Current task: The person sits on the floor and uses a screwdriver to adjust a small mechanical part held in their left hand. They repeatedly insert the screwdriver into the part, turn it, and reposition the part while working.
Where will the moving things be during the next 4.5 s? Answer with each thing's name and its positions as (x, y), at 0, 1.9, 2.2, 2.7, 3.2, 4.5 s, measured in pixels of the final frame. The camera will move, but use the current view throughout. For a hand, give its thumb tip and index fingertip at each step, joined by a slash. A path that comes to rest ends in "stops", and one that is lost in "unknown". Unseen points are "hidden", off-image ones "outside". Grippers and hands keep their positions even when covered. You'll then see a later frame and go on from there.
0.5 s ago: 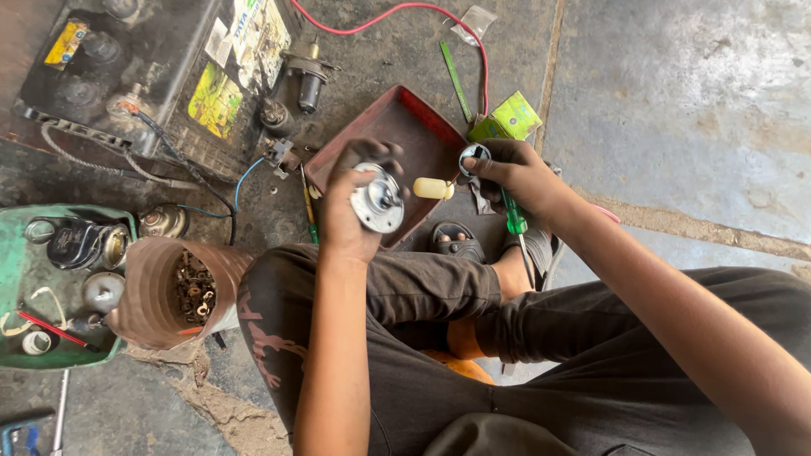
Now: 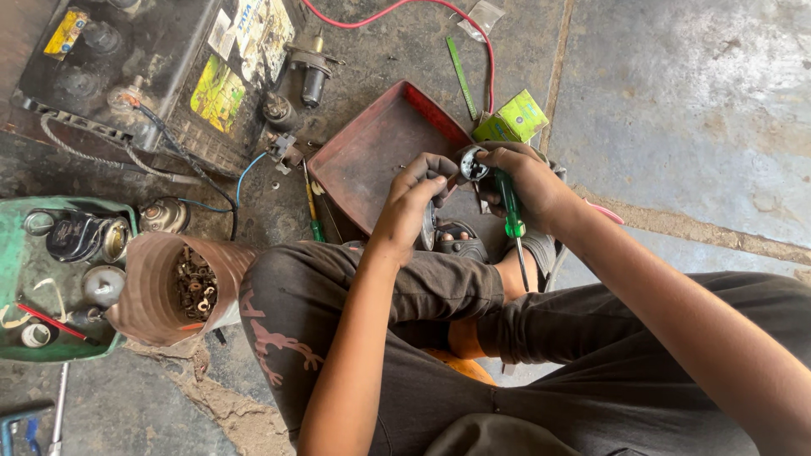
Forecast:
round silver metal cover plate: (427, 225) (401, 300) stops
fuel sender unit with cream float: (473, 163) (503, 96) (417, 108) (366, 140) (342, 155) (409, 121)
green-handled screwdriver: (513, 223) (580, 144) (546, 176) hidden hidden (533, 150)
red square tray: (387, 155) (387, 155) (385, 167) (384, 170) stops
left hand: (440, 179)/(452, 173) (411, 292)/(408, 279) (416, 261)/(419, 255) (415, 243)/(416, 240) (412, 239)/(417, 230) (426, 239)/(428, 234)
right hand: (481, 153)/(464, 153) (488, 79)/(492, 89) (429, 103)/(432, 104) (397, 149)/(359, 128) (354, 149)/(362, 127) (410, 106)/(423, 99)

